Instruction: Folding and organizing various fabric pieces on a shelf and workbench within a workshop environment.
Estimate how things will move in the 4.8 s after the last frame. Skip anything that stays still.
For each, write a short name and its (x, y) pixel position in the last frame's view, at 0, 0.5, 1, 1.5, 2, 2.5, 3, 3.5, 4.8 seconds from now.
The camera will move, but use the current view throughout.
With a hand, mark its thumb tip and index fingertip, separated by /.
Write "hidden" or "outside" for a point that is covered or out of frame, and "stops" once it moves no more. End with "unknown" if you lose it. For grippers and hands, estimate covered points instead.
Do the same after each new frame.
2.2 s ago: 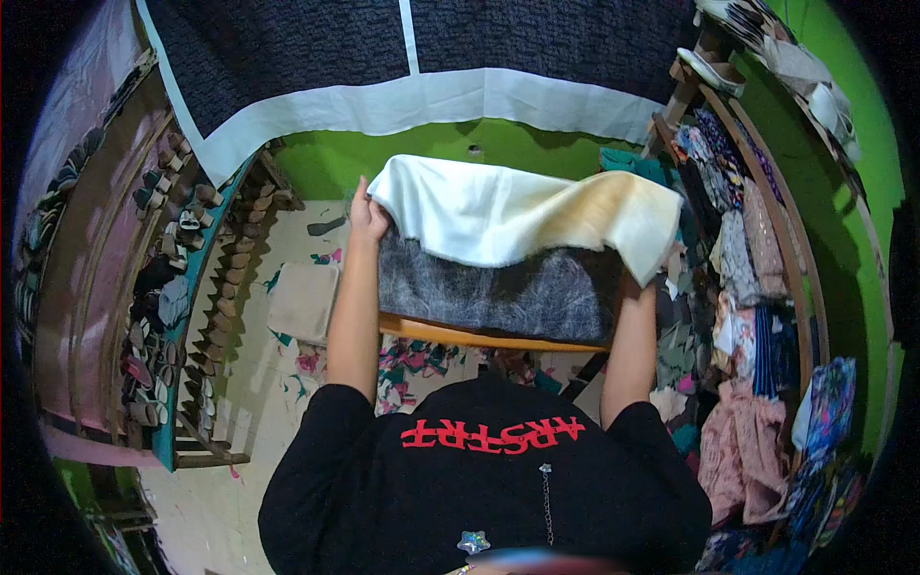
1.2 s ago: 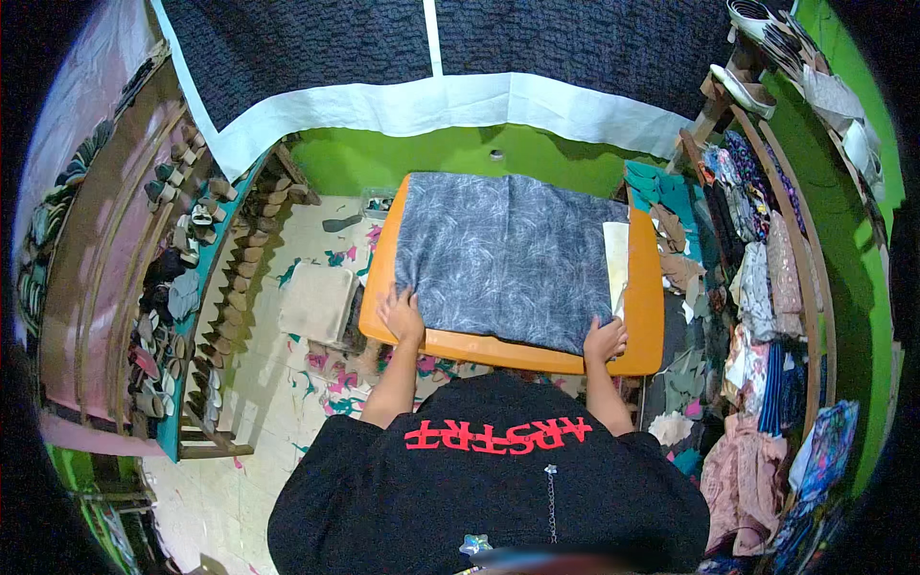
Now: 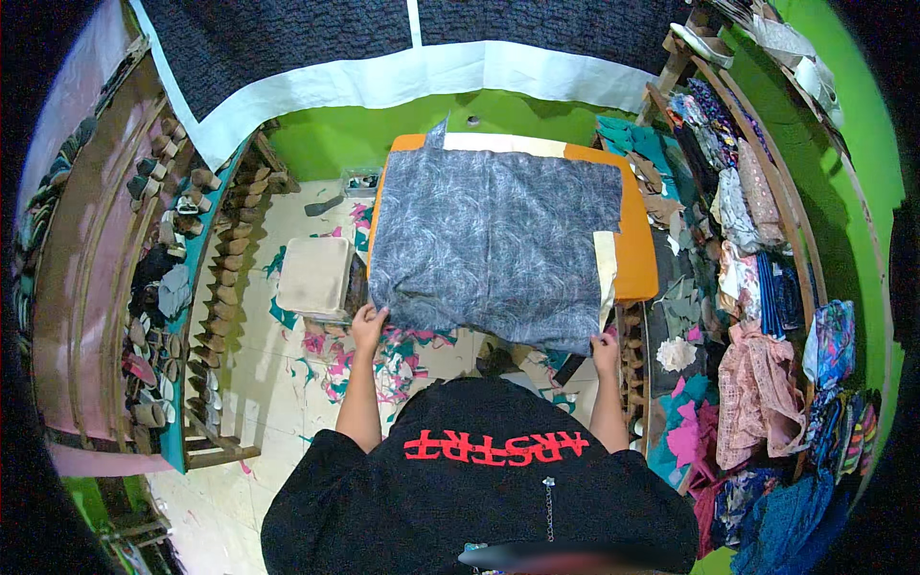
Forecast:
grey patterned fabric sheet with cream backing: (492, 247) (497, 230) (495, 226) (510, 224) (501, 215) (486, 214) (497, 214) (492, 225) (486, 228)
left hand: (386, 310)/(373, 304) (378, 266)/(365, 257) (397, 252)/(384, 249) (440, 217)/(423, 222) (457, 230)/(457, 221) (382, 224)/(374, 214) (398, 167)/(420, 173) (439, 166)/(434, 160) (399, 193)/(393, 188)
right hand: (591, 337)/(594, 338) (595, 281)/(601, 279) (568, 245)/(583, 248) (570, 249)/(585, 246) (523, 233)/(533, 217) (489, 236)/(496, 228) (446, 176)/(443, 173) (528, 224)/(549, 208) (590, 225)/(601, 226)

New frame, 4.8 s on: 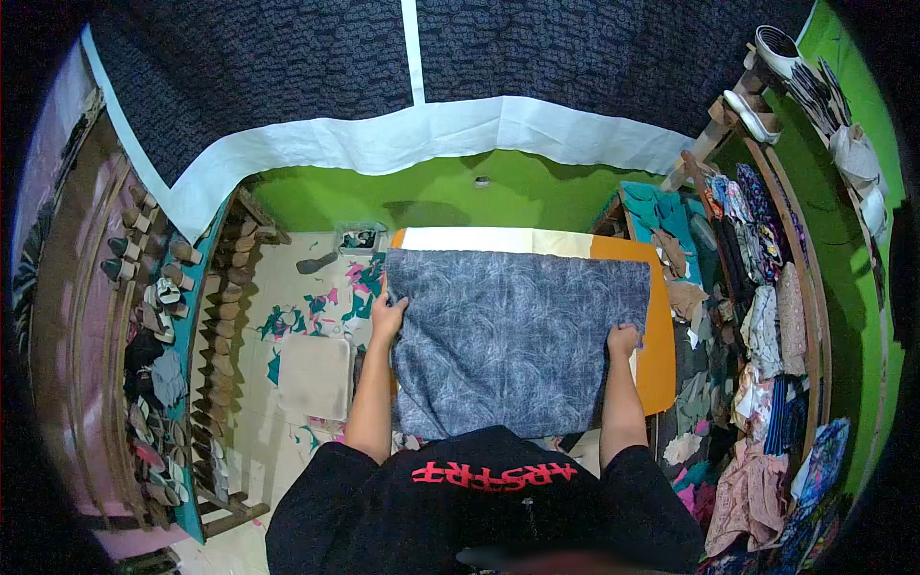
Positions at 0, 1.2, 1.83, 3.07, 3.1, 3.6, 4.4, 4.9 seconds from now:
grey patterned fabric sheet with cream backing: (503, 342) (510, 289) (505, 325) (504, 339) (504, 339) (504, 333) (508, 317) (505, 326)
left hand: (405, 303)/(398, 293) (408, 175)/(387, 172) unknown
right hand: (613, 328)/(623, 327) (640, 225)/(647, 227) (589, 345)/(610, 331) (580, 379)/(603, 364) (580, 385)/(603, 370) (593, 331)/(612, 324) (567, 269)/(574, 249) (575, 270)/(577, 257)

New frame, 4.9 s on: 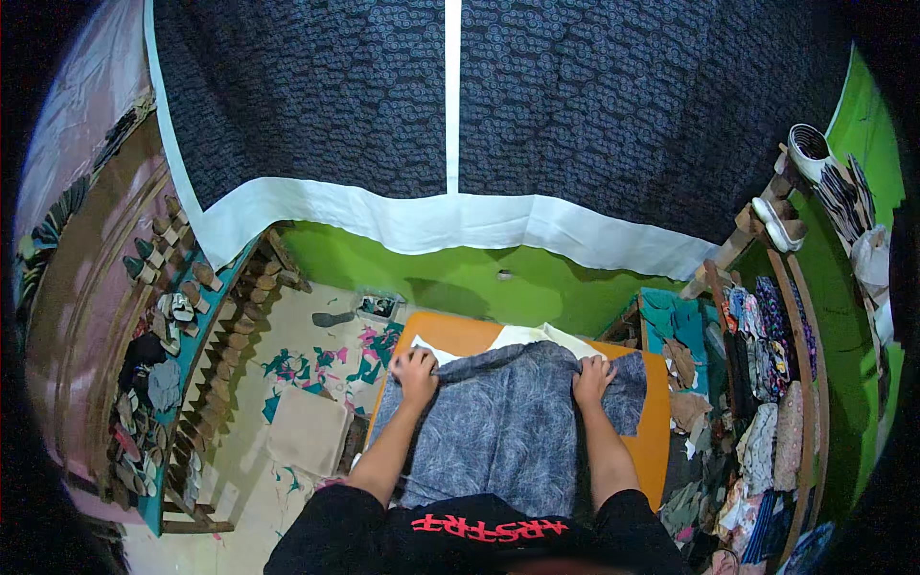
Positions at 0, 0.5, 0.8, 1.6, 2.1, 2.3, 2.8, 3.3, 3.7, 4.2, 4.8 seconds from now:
grey patterned fabric sheet with cream backing: (500, 424) (504, 433) (503, 416) (498, 414) (507, 421) (503, 421) (500, 423) (502, 435) (496, 446) stops
left hand: (434, 372)/(436, 364) (417, 378)/(426, 369) (441, 355)/(428, 335) (457, 375)/(441, 351) (479, 362)/(482, 337) (478, 362)/(475, 337) (416, 433)/(398, 405) (370, 453)/(341, 437) (400, 493)/(381, 478) (490, 526)/(483, 515) (542, 532)/(546, 534)
right hand: (580, 376)/(584, 364) (593, 379)/(600, 368) (586, 354)/(594, 343) (550, 319)/(558, 315) (581, 353)/(584, 343) (594, 371)/(591, 360) (608, 466)/(630, 456) (616, 485)/(632, 480) (592, 497)/(611, 480) (604, 502)/(624, 499) (560, 530)/(566, 520)

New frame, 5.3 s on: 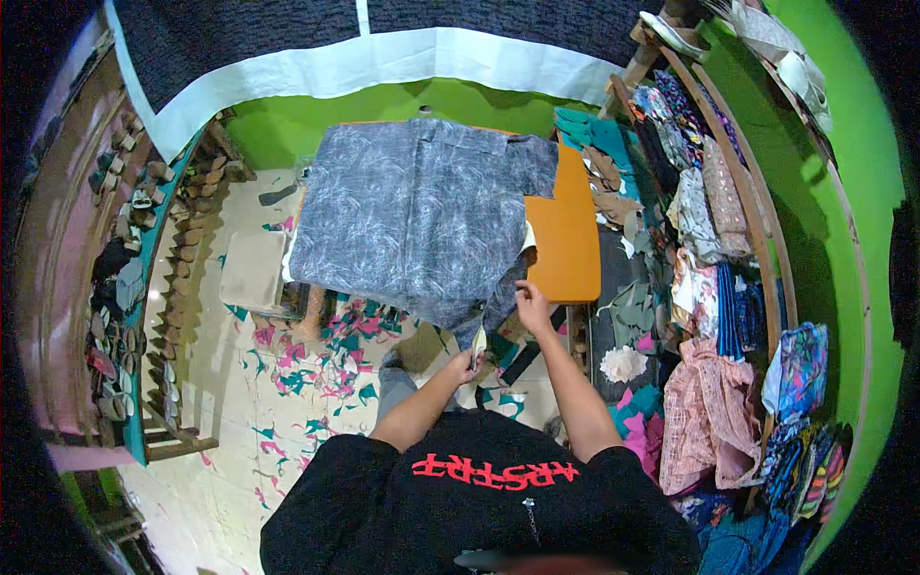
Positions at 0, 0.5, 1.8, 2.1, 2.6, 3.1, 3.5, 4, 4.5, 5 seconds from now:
grey patterned fabric sheet with cream backing: (414, 223) (408, 228) (411, 240) (420, 225) (446, 204) (442, 202) (439, 200) (436, 192) (471, 189) (511, 209)
left hand: (475, 346)/(482, 348) (457, 358)/(465, 351) (319, 322)/(330, 306) (279, 260)/(291, 252) (347, 132)/(354, 138) (360, 207)/(341, 188) (335, 222)/(306, 218) (344, 194)/(337, 198) (409, 156)/(405, 152) (539, 242)/(541, 235)
right hand: (517, 292)/(519, 284) (506, 266)/(500, 245) (521, 331)/(509, 327) (532, 301)/(523, 296) (542, 194)/(549, 205) (541, 206)/(545, 216) (562, 214)/(586, 230) (507, 205)/(515, 190) (499, 222)/(508, 200) (558, 237)/(555, 242)

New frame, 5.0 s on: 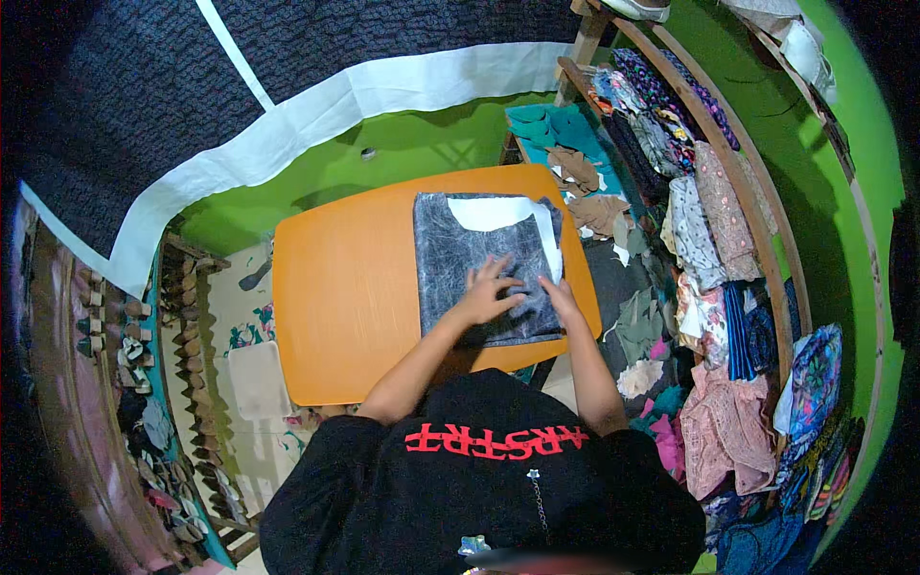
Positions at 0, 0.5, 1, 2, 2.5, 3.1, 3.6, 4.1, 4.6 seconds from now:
grey patterned fabric sheet with cream backing: (486, 267) (484, 270) (505, 268) (521, 278) (497, 251) (458, 292) (461, 301) (448, 299) (422, 306)
left hand: (525, 311)/(525, 295) (433, 311)/(412, 300) (509, 293)/(505, 278) (509, 259)/(512, 261) (471, 214)/(473, 209) (431, 331)/(435, 316) (423, 352)/(444, 329) (413, 357)/(433, 330) (400, 370)/(410, 336)
right hand: (544, 276)/(541, 277) (542, 296)/(557, 273) (529, 295)/(516, 294) (546, 256)/(540, 261) (524, 214)/(515, 210) (497, 311)/(494, 298) (501, 324)/(490, 313) (490, 332)/(477, 315) (464, 334)/(447, 315)

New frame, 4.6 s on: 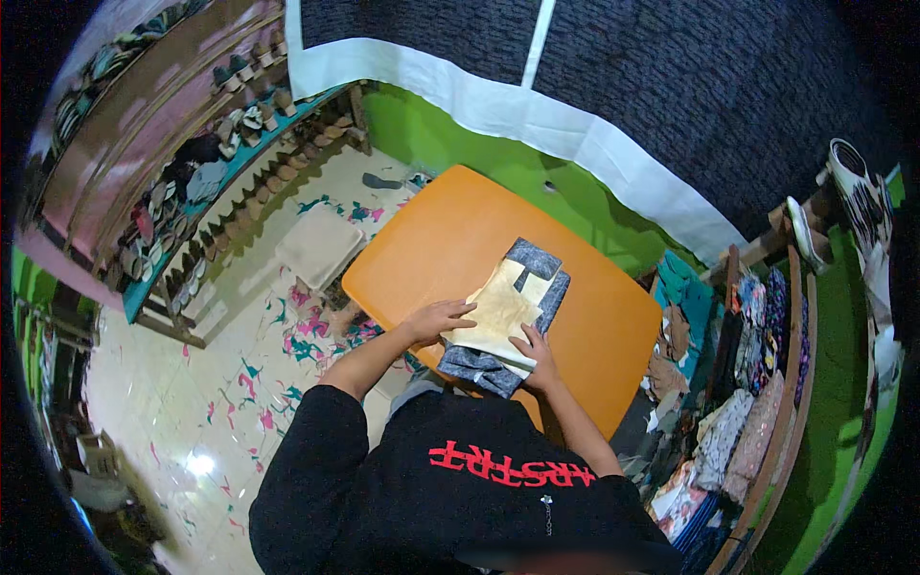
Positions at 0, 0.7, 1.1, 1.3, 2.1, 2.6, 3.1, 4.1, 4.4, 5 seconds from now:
grey patterned fabric sheet with cream backing: (505, 316) (461, 289) (439, 275) (437, 278) (443, 268) (442, 271) (442, 281) (542, 425) (614, 520) outside
left hand: (439, 341)/(476, 326) (401, 320)/(432, 300) (378, 292)/(402, 290) (391, 284)/(398, 276) (424, 241)/(433, 234) (435, 245)/(429, 227) (443, 263)/(458, 250) (501, 391)/(514, 393) (568, 512)/(613, 475) (722, 571)/(757, 535)
right hand: (510, 364)/(513, 340) (467, 336)/(469, 310) (443, 322)/(448, 306) (452, 313)/(463, 302) (462, 279)/(472, 275) (470, 274)/(501, 263) (444, 278)/(479, 245) (541, 454)/(561, 449) (606, 551)/(619, 544) outside

